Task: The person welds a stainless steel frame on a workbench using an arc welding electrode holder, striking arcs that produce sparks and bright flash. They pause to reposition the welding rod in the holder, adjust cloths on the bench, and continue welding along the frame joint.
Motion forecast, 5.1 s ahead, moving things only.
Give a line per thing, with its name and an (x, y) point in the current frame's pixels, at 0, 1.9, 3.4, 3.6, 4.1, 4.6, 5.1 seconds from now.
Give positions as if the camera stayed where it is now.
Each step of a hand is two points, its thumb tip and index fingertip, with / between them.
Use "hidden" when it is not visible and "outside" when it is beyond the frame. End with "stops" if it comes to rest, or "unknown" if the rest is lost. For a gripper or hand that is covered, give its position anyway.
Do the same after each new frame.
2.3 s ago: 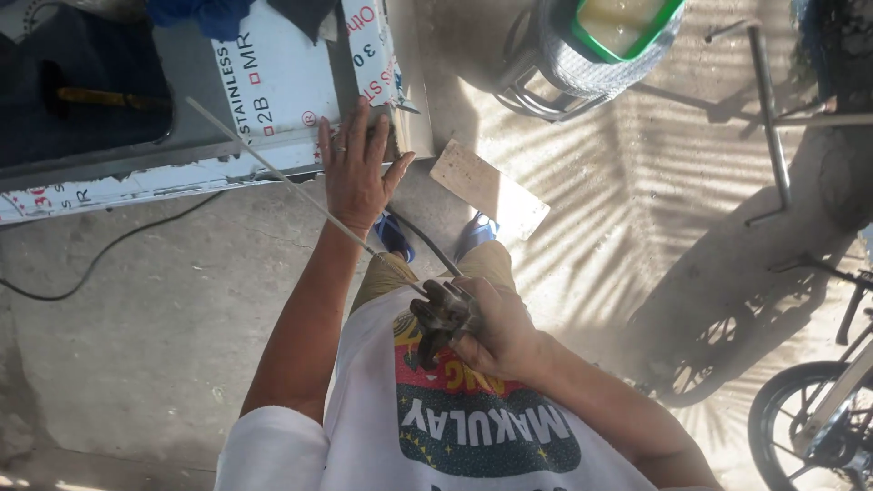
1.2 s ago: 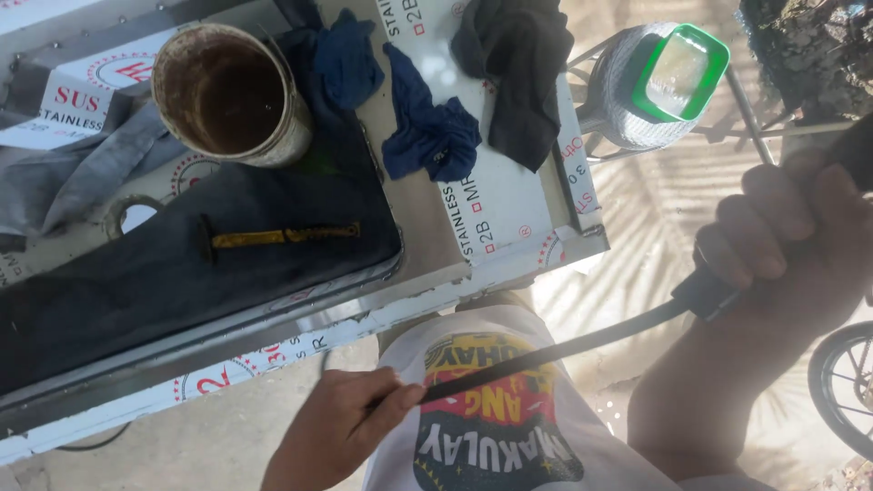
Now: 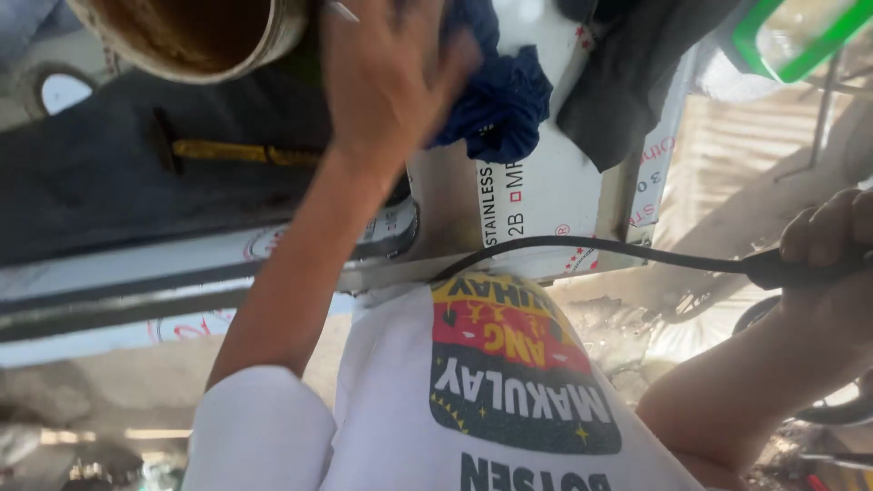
black electrode holder with welding rod: (835, 262) outside outside outside outside (821, 98) (805, 81)
large navy blue rag: (491, 89) outside outside outside outside outside outside
right hand: outside/(849, 257) outside (844, 95)/(850, 81) (837, 97)/(835, 89) (818, 80)/(820, 61) (772, 105)/(778, 84) (767, 88)/(760, 69)

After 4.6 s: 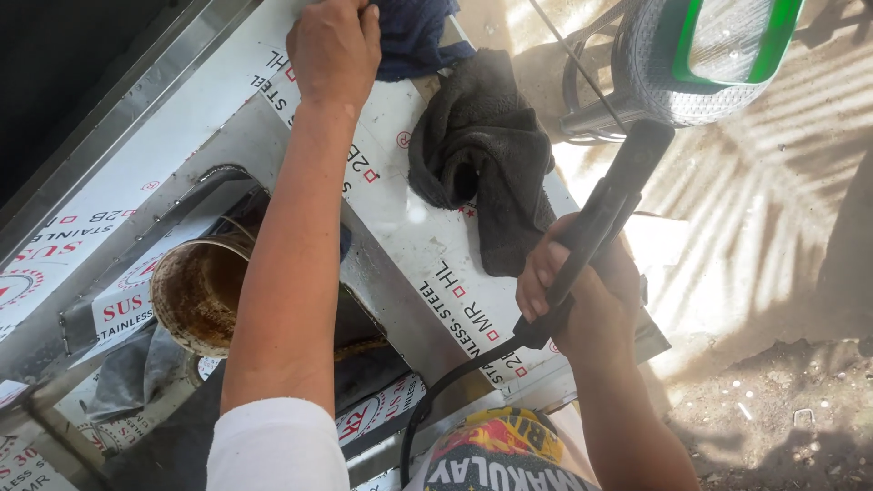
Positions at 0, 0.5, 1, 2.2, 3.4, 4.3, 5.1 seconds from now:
black electrode holder with welding rod: (597, 225) (585, 213) (581, 210) (541, 149) (494, 145) (497, 144) (494, 151)
large navy blue rag: (409, 35) (416, 23) (407, 19) (397, 11) stops
left hand: (376, 3)/(365, 14) outside (371, 16)/(344, 19) (440, 176)/(447, 133) (427, 173)/(474, 150) (437, 178)/(478, 158) (445, 183)/(478, 166)
right hand: (559, 247)/(561, 227) (551, 236)/(549, 217) (548, 230)/(545, 214) (510, 181)/(517, 156) (465, 173)/(468, 160) (469, 178)/(465, 163) (470, 185)/(467, 167)

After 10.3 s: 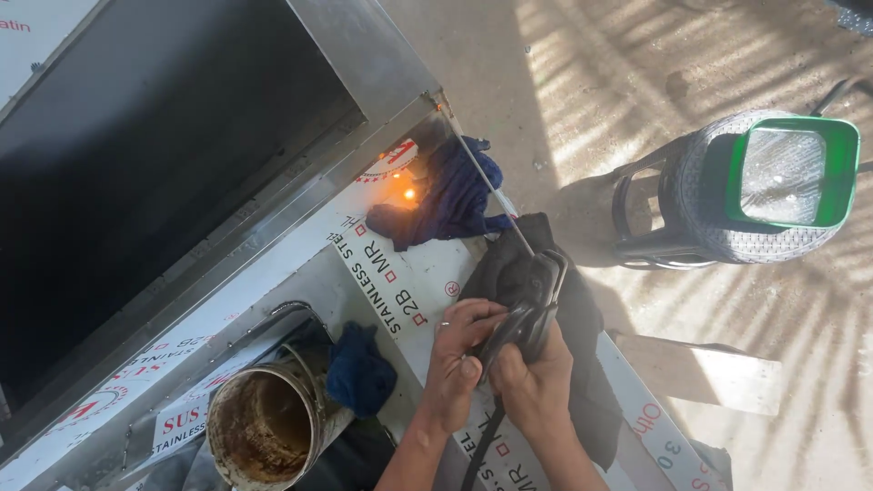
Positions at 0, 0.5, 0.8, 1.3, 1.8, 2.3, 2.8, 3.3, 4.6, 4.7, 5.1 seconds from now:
left hand: (475, 359)/(512, 319) (476, 357)/(511, 320) (474, 360)/(510, 319) (475, 354)/(511, 320) (473, 358)/(512, 320) (474, 355)/(509, 315) (474, 353)/(511, 316) (478, 351)/(508, 315) (468, 346)/(512, 315) stops

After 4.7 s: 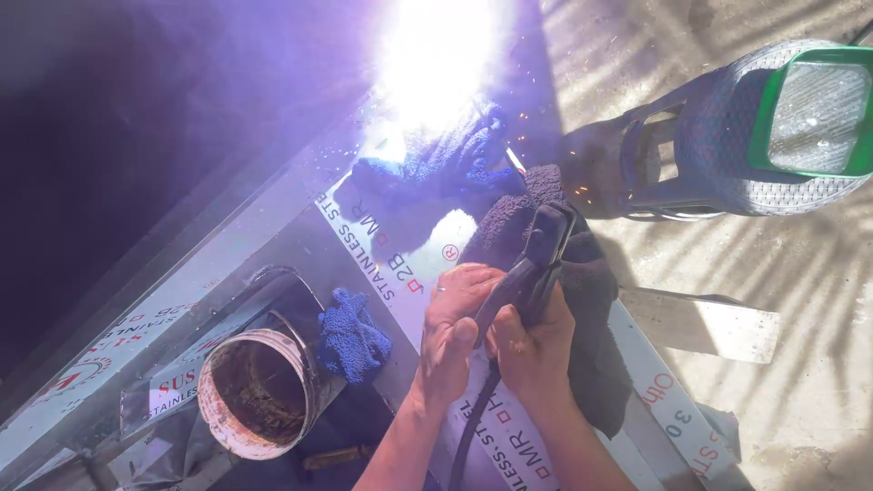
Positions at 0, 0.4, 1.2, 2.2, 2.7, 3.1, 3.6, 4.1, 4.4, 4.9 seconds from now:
black electrode holder with welding rod: (533, 269) (533, 268) (531, 266) (528, 261) (528, 259) (526, 258) stops
left hand: (468, 325)/(512, 281) (468, 320)/(509, 282) (465, 316)/(510, 282) (464, 308)/(510, 279) (465, 305)/(508, 276) (463, 303)/(507, 277) (460, 303)/(506, 277) stops
right hand: (506, 306)/(506, 292) (503, 294)/(504, 287) (500, 294)/(501, 288) (498, 291)/(503, 285) (500, 289)/(502, 284) (500, 293)/(503, 282) (498, 291)/(502, 278) (496, 286)/(500, 279) stops

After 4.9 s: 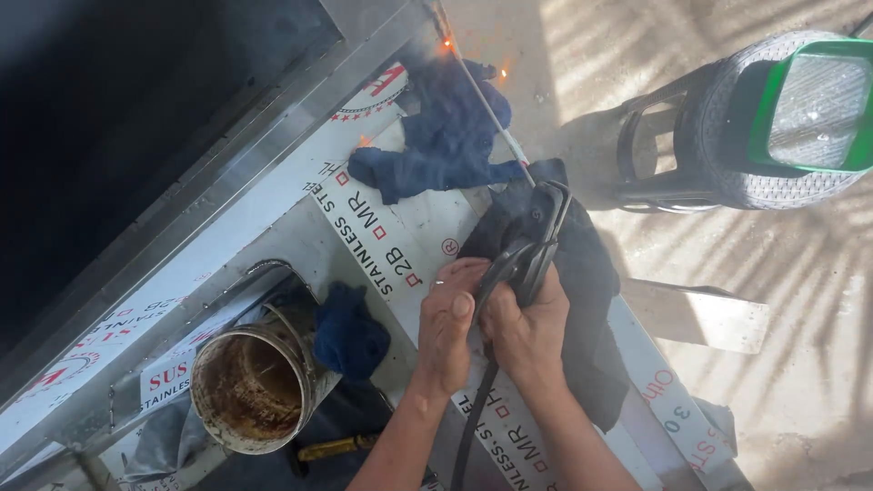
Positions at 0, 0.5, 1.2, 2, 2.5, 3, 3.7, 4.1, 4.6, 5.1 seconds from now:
black electrode holder with welding rod: (527, 248) (530, 254) (518, 244) (516, 243) (515, 241) (514, 239) stops
left hand: (463, 293)/(510, 280) (460, 295)/(503, 271) (451, 292)/(498, 270) (444, 288)/(492, 269) (445, 287)/(488, 269) (441, 286)/(487, 266) (439, 284)/(487, 269) stops
right hand: (499, 278)/(500, 274) (497, 286)/(501, 273) (488, 276)/(487, 274) (485, 274)/(486, 273) (483, 278)/(488, 270) (482, 273)/(485, 267) (482, 267)/(481, 266) stops

